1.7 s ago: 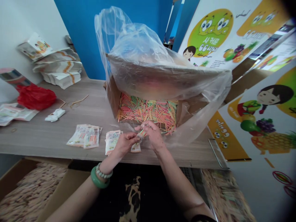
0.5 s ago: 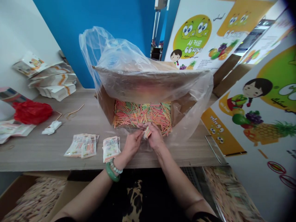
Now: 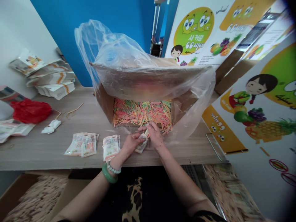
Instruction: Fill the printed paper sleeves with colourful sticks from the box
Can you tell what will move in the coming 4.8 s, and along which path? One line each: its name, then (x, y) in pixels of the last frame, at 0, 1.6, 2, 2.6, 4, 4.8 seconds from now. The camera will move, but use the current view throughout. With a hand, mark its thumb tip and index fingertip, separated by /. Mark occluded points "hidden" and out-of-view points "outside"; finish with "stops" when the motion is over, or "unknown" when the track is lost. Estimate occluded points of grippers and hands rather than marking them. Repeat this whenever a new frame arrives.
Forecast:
printed paper sleeve: (142, 144) (141, 149) (140, 149) (141, 143) (140, 133) (118, 139)
left hand: (148, 139)/(145, 140) (146, 143)/(144, 145) (146, 142)/(143, 145) (149, 136)/(147, 137) (142, 134)/(142, 127) (120, 134)/(122, 137)
right hand: (147, 124)/(146, 127) (147, 125)/(148, 128) (147, 125)/(147, 128) (142, 126)/(142, 129) (144, 131)/(143, 131) (121, 144)/(120, 142)

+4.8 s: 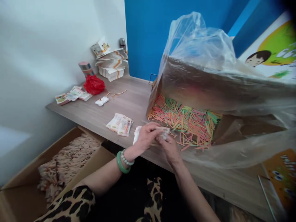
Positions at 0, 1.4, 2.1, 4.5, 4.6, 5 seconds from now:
printed paper sleeve: (161, 133) (127, 125) stops
printed paper sleeve: (138, 134) (150, 136) hidden (178, 135) (179, 137) (169, 131)
left hand: (160, 129)/(161, 132) (156, 138)/(151, 138) (170, 147)/(168, 152) (178, 138)/(180, 137) (179, 138)/(183, 135) (174, 133)/(172, 131)
right hand: (156, 138)/(154, 136) (175, 156)/(170, 148) (190, 152)/(184, 152) (166, 134)/(166, 129) (165, 134)/(166, 129) (173, 135)/(173, 133)

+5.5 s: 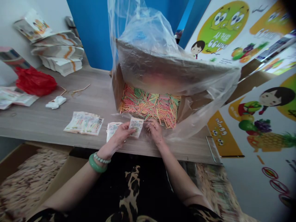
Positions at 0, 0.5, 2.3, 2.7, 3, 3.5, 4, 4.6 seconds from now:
printed paper sleeve: (136, 127) (136, 129) hidden (139, 137) (140, 138) (139, 132) (136, 125) (93, 125)
bunch of colourful sticks: (149, 124) (146, 126) (143, 125) (144, 125) (143, 126) (140, 125) hidden hidden
right hand: (148, 124)/(146, 123) (147, 126)/(146, 122) (147, 119)/(145, 122) (149, 121)/(148, 123) (147, 120)/(146, 122) (140, 121)/(137, 124) (140, 127)/(142, 131) (123, 134)/(126, 133)

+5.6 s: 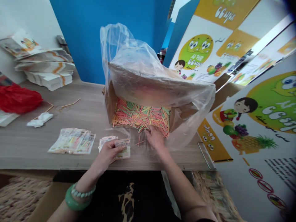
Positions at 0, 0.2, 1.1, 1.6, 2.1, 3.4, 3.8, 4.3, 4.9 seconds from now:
printed paper sleeve: (122, 149) (133, 154) (128, 153) (144, 143) (141, 141) (133, 133) (128, 136) (136, 138) (138, 159)
bunch of colourful sticks: hidden hidden hidden hidden hidden hidden hidden (141, 135) (139, 142)
left hand: (128, 147)/(126, 147) (137, 153)/(135, 154) (132, 152)/(130, 151) (143, 138)/(145, 138) (140, 138)/(142, 133) (131, 130)/(131, 131) (132, 134)/(133, 134) (139, 135)/(139, 134) (139, 157)/(138, 162)
right hand: (144, 131)/(145, 130) (149, 124)/(151, 119) (157, 115)/(154, 116) (133, 142)/(132, 141) (133, 143)/(132, 136) (143, 138)/(139, 139) (141, 138)/(141, 140) (138, 138)/(136, 140) (142, 141)/(140, 143)

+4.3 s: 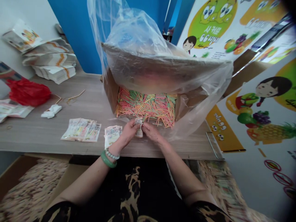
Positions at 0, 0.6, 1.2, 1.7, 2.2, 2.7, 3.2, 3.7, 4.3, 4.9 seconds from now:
printed paper sleeve: (138, 128) (141, 148) (139, 149) (151, 132) (140, 131) (137, 133) (139, 138) (138, 129) (138, 129) (93, 132)
bunch of colourful sticks: (144, 125) (142, 131) (148, 124) (154, 124) (149, 128) (152, 129) (144, 125) (138, 126) hidden hidden
left hand: (141, 125)/(142, 124) (142, 146)/(141, 150) (140, 145)/(143, 145) (152, 130)/(153, 130) (143, 128)/(143, 128) (141, 132)/(138, 135) (145, 134)/(140, 137) (141, 128)/(143, 131) (137, 127)/(140, 126) (88, 122)/(84, 116)
right hand: (141, 128)/(139, 129) (145, 131)/(143, 132) (148, 123)/(148, 123) (148, 127)/(149, 126) (149, 130)/(147, 129) (152, 122)/(152, 124) (147, 117)/(146, 119) (139, 126)/(138, 126) (138, 130)/(140, 133) (115, 138)/(117, 133)

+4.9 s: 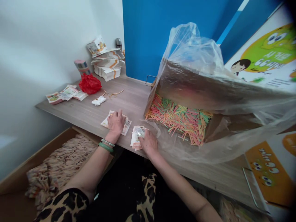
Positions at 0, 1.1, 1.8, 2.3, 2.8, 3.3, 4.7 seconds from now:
printed paper sleeve: (138, 136) (151, 132) (147, 133) (145, 134) (166, 133) (165, 136) (181, 146)
bunch of colourful sticks: hidden hidden hidden (174, 120) (177, 126) (179, 131) (181, 137)
left hand: (124, 116)/(122, 110) (153, 130)/(152, 130) (151, 131)/(149, 132) (149, 132)/(149, 132) (163, 134)/(166, 136) (167, 132)/(170, 134) (178, 144)/(176, 146)
right hand: (141, 137)/(143, 132) (154, 133)/(151, 132) unknown

